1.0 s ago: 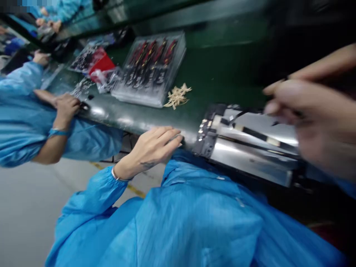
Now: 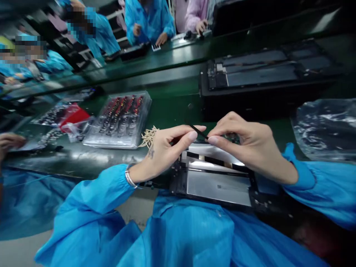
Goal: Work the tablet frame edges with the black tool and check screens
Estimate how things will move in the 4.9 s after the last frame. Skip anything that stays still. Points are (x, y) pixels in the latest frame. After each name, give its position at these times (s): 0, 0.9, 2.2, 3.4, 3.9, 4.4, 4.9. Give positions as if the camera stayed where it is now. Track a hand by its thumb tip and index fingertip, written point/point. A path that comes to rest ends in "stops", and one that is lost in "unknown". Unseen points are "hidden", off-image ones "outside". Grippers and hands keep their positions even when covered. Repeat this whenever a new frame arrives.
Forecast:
open-backed black tablet: (220, 174) (220, 174) (220, 174) (221, 173) (222, 168) hidden (271, 132)
black tweezers: (255, 133) (264, 147) (260, 148) (244, 214) (243, 208) hidden (355, 172)
small black flex cable: (199, 133) (228, 150) (231, 149) (228, 148) (234, 142) hidden hidden
left hand: (200, 137)/(205, 134) (208, 154)/(215, 148) (211, 152)/(221, 148) (225, 139)/(219, 145) (230, 135)/(231, 134) (245, 123)/(219, 124) (220, 112)/(203, 132)
right hand: (209, 140)/(210, 142) (245, 148)/(246, 153) (245, 150)/(249, 153) (232, 235)/(207, 178) (224, 218)/(209, 198) outside (298, 147)/(300, 135)

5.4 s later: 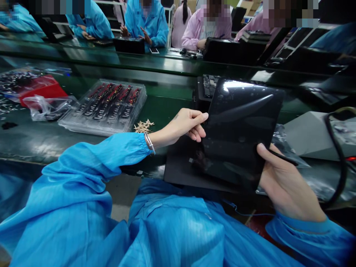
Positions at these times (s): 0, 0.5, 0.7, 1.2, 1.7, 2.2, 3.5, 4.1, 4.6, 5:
open-backed black tablet: (238, 135) (243, 139) (243, 142) (237, 145) (274, 84) (213, 164) (208, 165) (204, 170) stops
black tweezers: (281, 156) (268, 181) (271, 190) (265, 185) (330, 157) (238, 179) (230, 179) (237, 139) (228, 137) (229, 138)
left hand: (208, 114)/(201, 126) (223, 121)/(199, 130) (226, 122)/(202, 131) (225, 125)/(202, 132) (218, 111)/(210, 109) (181, 125)/(186, 121) (180, 139)/(173, 139) (201, 144)/(203, 140) stops
right hand: (257, 142)/(257, 135) (249, 166)/(253, 148) (252, 171)/(256, 153) (250, 170)/(248, 153) (276, 138)/(281, 120) (229, 185)/(217, 176) (225, 192)/(212, 173) (224, 141)/(219, 138) (218, 140)/(216, 136) (218, 140)/(216, 136)

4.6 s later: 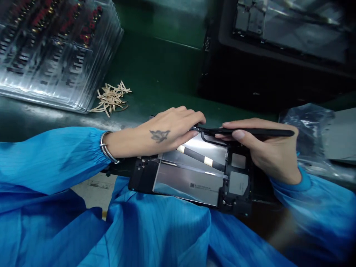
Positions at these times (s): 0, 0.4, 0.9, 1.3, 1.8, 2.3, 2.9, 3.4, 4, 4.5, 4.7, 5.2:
open-backed black tablet: (193, 168) (193, 168) (191, 168) (191, 168) (196, 166) (197, 167) (196, 167) (199, 167) (198, 167) (195, 158) (203, 149) (227, 141)
black tweezers: (248, 132) (248, 132) (250, 132) (252, 134) (256, 111) (247, 119) (249, 119) (298, 111) (251, 128) outside (235, 206) outside
small black flex cable: (211, 142) (211, 141) (210, 141) (210, 141) (217, 139) (219, 141) (218, 140) (214, 141) (212, 141) (212, 133) (212, 133) hidden
left hand: (199, 133)/(203, 127) (198, 133)/(201, 128) (197, 131)/(201, 129) (192, 131)/(197, 136) (191, 137)/(205, 139) (190, 135)/(207, 138) (189, 136)/(206, 137) (192, 120)/(203, 123) (196, 126)/(205, 129) (201, 125)/(198, 126) (209, 117)/(199, 118) (235, 91)/(230, 91)
right hand: (228, 132)/(226, 125) (228, 132)/(226, 126) (232, 132)/(229, 125) (236, 133)/(232, 127) (230, 115)/(227, 114) (219, 121)/(216, 126) (220, 122)/(217, 124) (252, 111)/(245, 111) (222, 130)/(217, 130) (284, 179)/(282, 166) (222, 209)/(204, 201) (286, 182)/(286, 172)

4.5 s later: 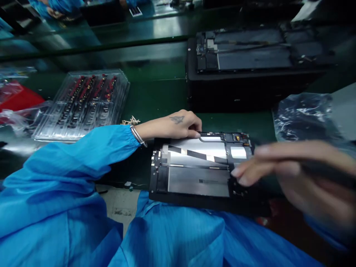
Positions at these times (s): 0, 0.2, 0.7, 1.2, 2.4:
open-backed black tablet: (201, 165) (203, 155) (215, 144) (282, 112) (202, 169)
black tweezers: (311, 167) (241, 202) (324, 178) outside (248, 213)
left hand: (199, 135)/(197, 137) (202, 128)/(196, 130) (207, 108)/(207, 107) (216, 104)/(195, 123) (198, 130)/(198, 109)
right hand: (266, 165)/(249, 154) (233, 208)/(211, 199) (272, 168)/(258, 158) (298, 127)/(291, 128) (226, 209)/(206, 197)

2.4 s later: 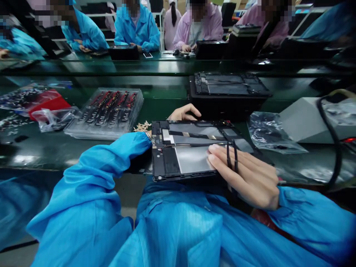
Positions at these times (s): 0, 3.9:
open-backed black tablet: (203, 150) (192, 154)
black tweezers: (233, 165) (318, 153)
left hand: (199, 125)/(198, 115) (199, 129)/(196, 131)
right hand: (220, 169)/(207, 160) (302, 148)/(296, 147)

